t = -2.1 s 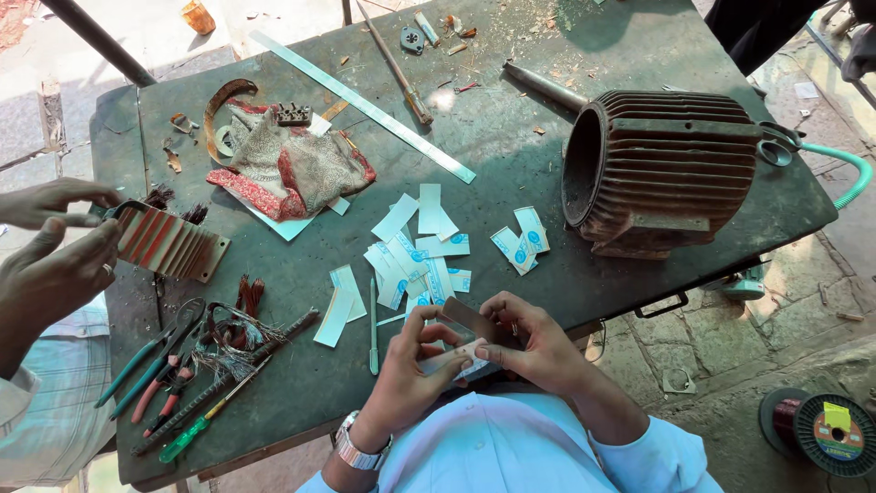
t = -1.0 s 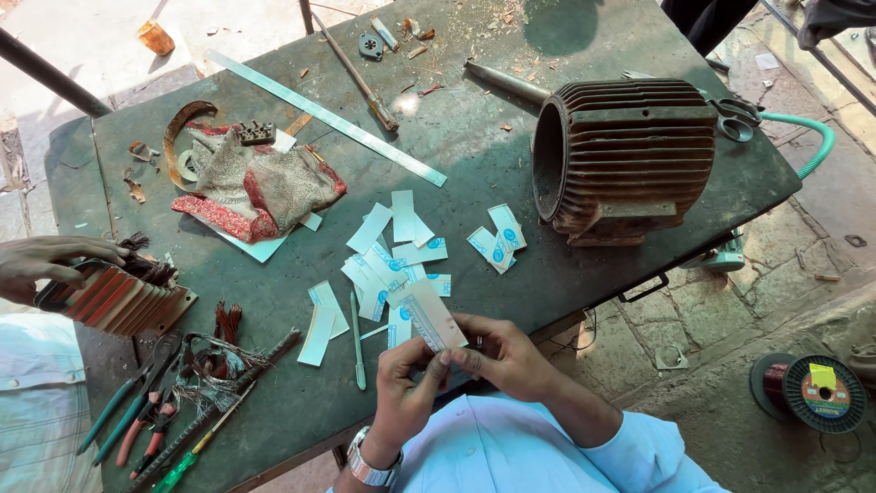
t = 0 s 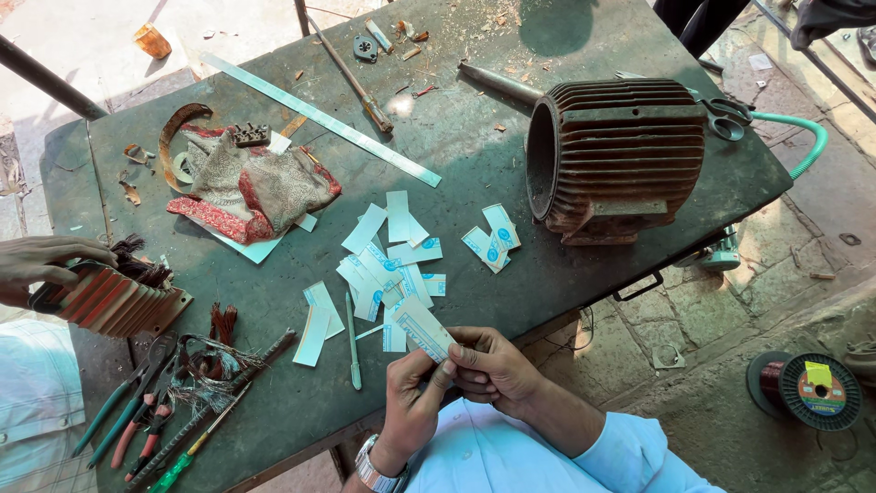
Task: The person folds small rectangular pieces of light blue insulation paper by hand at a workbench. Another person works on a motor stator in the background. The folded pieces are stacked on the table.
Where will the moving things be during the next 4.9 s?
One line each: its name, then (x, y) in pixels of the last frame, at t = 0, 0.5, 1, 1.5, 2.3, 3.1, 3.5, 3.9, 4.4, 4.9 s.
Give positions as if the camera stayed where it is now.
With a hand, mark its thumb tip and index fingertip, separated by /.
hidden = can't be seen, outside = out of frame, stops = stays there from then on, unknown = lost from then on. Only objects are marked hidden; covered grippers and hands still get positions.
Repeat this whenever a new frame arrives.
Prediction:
light blue insulation paper piece: (424, 329) (333, 357) (410, 295) (436, 291) (409, 346) (433, 365) (432, 354) (436, 368) (437, 367) (440, 359)
flat dark steel blade strip: (521, 327) (562, 264) (455, 299) (463, 294) (477, 286) (436, 324) (438, 329) (434, 338) (438, 340) (441, 335)
left hand: (453, 360)/(455, 368) (377, 375)/(388, 379) (409, 328)/(440, 350) (438, 340)/(443, 357) (425, 393)/(407, 411) (432, 335)/(437, 327) (429, 339)/(437, 334) (436, 354)/(443, 347) (437, 347)/(442, 341) (440, 343)/(446, 331)
right hand: (453, 344)/(429, 344) (557, 291)/(534, 258) (469, 346)/(457, 288) (457, 339)/(444, 328) (488, 313)/(473, 280) (440, 352)/(432, 317) (444, 343)/(432, 313) (448, 347)/(439, 332) (452, 351)/(440, 332) (456, 347)/(450, 329)

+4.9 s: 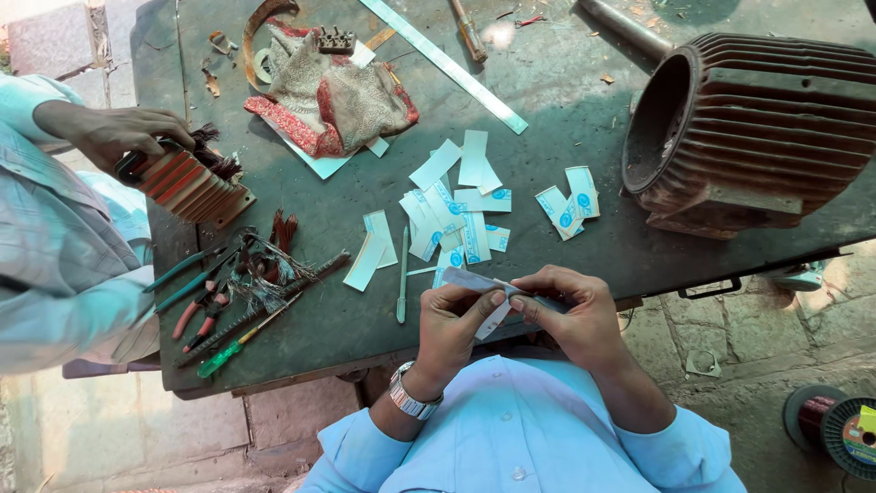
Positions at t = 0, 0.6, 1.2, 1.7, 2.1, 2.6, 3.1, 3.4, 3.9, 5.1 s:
flat dark steel blade strip: (501, 290) (499, 290) (499, 291) (500, 292) (502, 294) (495, 293) (477, 282) (470, 281) (497, 283) (498, 293)
left hand: (499, 298)/(506, 287) (497, 298)/(502, 286) (496, 297)/(501, 287) (498, 299)/(501, 290) (500, 300)/(502, 294) (500, 299)/(501, 296) (494, 292)/(494, 294) (484, 288)/(485, 290) (494, 287)/(494, 282) (494, 295)/(494, 288)
right hand: (515, 305)/(511, 285) (511, 304)/(508, 284) (510, 304)/(506, 284) (504, 302)/(500, 281) (515, 303)/(504, 271) (513, 297)/(501, 282) (506, 294)/(497, 282) (501, 298)/(485, 272) (516, 298)/(513, 274) (511, 304)/(508, 272)

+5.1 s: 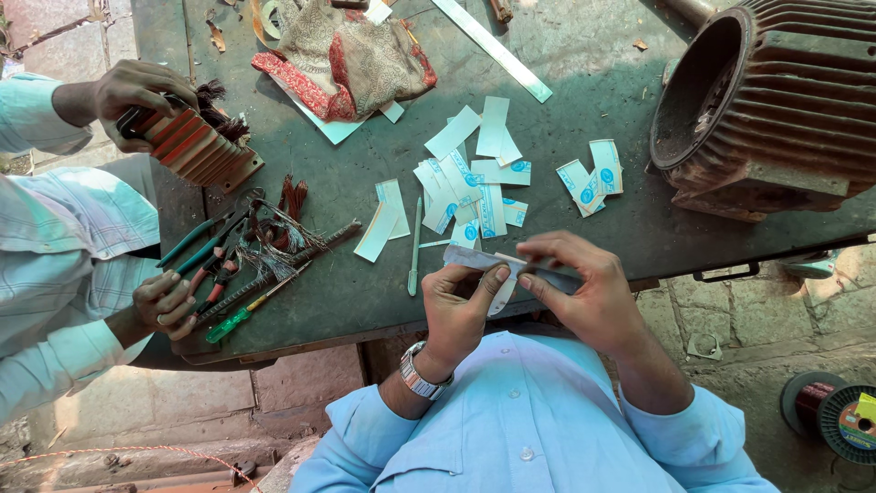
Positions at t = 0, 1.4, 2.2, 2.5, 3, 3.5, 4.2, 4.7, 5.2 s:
light blue insulation paper piece: (504, 286) (501, 288) (492, 285) (491, 272) (511, 258) (506, 283) (521, 289) (523, 299) (526, 287)
flat dark steel blade strip: (509, 270) (488, 264) (484, 259) (579, 211) (574, 239) (539, 280) (553, 281) (559, 233) (554, 258)
left hand: (505, 272)/(506, 265) (503, 270)/(502, 266) (491, 260)/(492, 254) (496, 263)/(492, 244) (511, 270)/(510, 259) (509, 285)/(512, 277) (509, 286)/(511, 277) stops
right hand: (523, 282)/(521, 249) (515, 268)/(507, 257) (504, 269)/(499, 240) (549, 242)/(545, 239) (525, 266)/(528, 260) (528, 289)/(527, 270) (520, 290)/(526, 279) stops

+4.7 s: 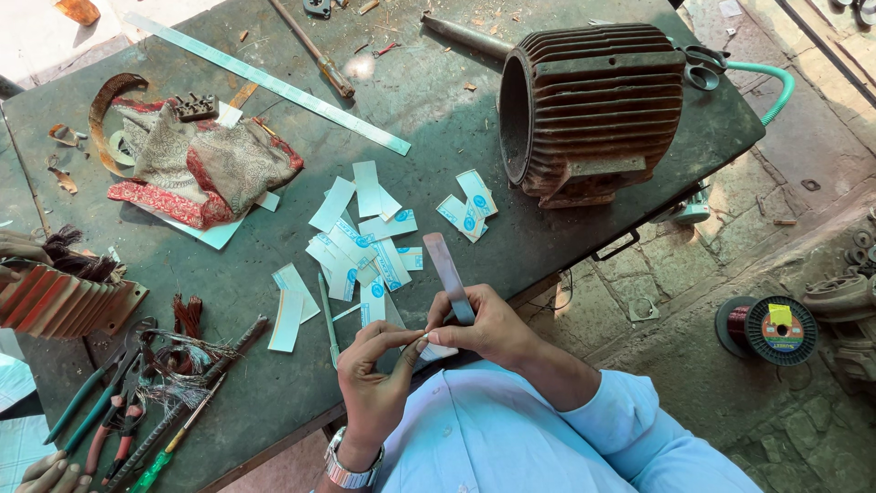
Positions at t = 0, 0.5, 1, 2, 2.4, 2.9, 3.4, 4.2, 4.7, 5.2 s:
light blue insulation paper piece: (435, 348) (434, 336) (432, 341) (419, 360) (399, 390) (379, 401) (385, 385) (389, 373) (382, 376) (369, 363)
flat dark steel blade strip: (449, 278) (451, 302) (450, 295) (461, 290) (409, 300) (400, 328) (413, 318) (406, 290) (401, 291) (435, 284)
left hand: (424, 343)/(419, 334) (423, 344)/(423, 334) (423, 344)/(419, 336) (410, 353)/(410, 347) (375, 376)/(375, 370) (359, 392)/(362, 386) (365, 386)/(369, 378) (379, 380)/(370, 375) (374, 380)/(364, 379) (380, 375)/(358, 362)
right hand: (431, 341)/(434, 334) (436, 341)/(435, 333) (435, 346)/(433, 334) (425, 347)/(427, 341) (391, 352)/(394, 354) (377, 371)/(373, 366) (385, 361)/(382, 354) (399, 352)/(395, 344) (391, 357)/(386, 346) (391, 347)/(389, 336)

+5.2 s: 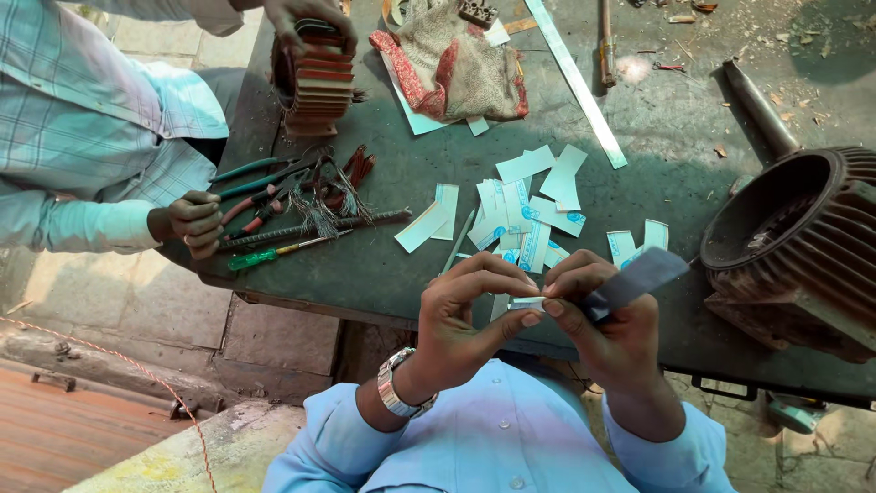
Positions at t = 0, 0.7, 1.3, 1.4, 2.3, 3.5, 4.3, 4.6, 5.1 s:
light blue insulation paper piece: (527, 304) (558, 304) (561, 309) (558, 315) (549, 329) (559, 308) (555, 337) (548, 316) (561, 323)
flat dark steel blade strip: (634, 283) (660, 286) (650, 282) (646, 277) (641, 261) (664, 280) (638, 265) (566, 263) (567, 280)
left hand: (537, 320)/(528, 297) (554, 307)/(546, 295) (560, 315)/(552, 304) (559, 314)/(556, 302) (556, 306)/(559, 300) (548, 299)/(539, 291) (559, 315)/(561, 309) (544, 294)/(542, 294) (560, 299)/(554, 293)
right hand: (549, 305)/(553, 295) (559, 315)/(568, 299) (572, 317)/(571, 309) (572, 315)/(570, 307) (584, 306)/(575, 301) (575, 309)/(576, 301) (588, 308)/(576, 300) (589, 292)/(566, 252) (572, 324)/(566, 276)

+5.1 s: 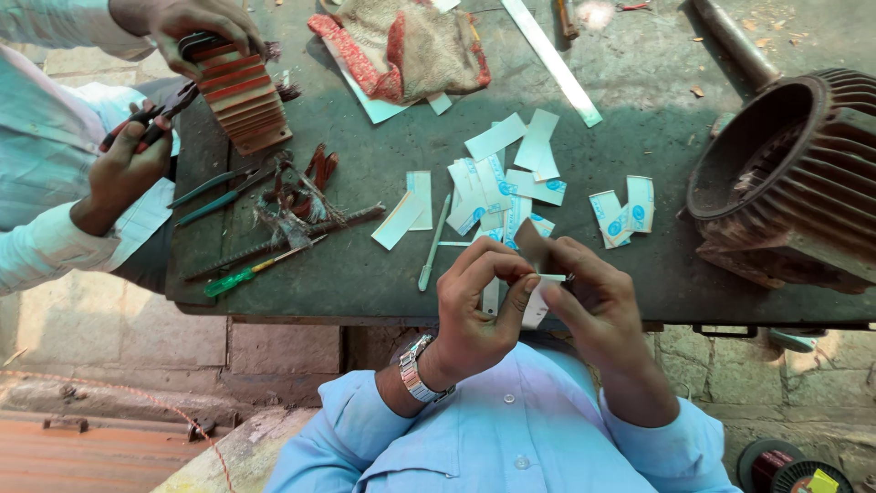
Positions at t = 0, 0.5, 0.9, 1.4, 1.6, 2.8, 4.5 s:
light blue insulation paper piece: (539, 299) (547, 313) (548, 315) (540, 285) (548, 303) (508, 319) (512, 285)
flat dark steel blade strip: (541, 253) (540, 277) (548, 279) (601, 250) (558, 263) (551, 297) hidden
left hand: (533, 275)/(526, 271) (548, 294)/(541, 290) (539, 295)/(537, 294) (529, 277)/(533, 272) (540, 290)/(538, 282) (517, 329)/(528, 267) (518, 321)/(520, 321)
right hand: (551, 298)/(540, 249) (558, 292)/(530, 272) (563, 290)/(540, 270) (605, 286)/(597, 243) (556, 304)/(554, 250) (544, 333)/(543, 298) (699, 312)/(678, 300)

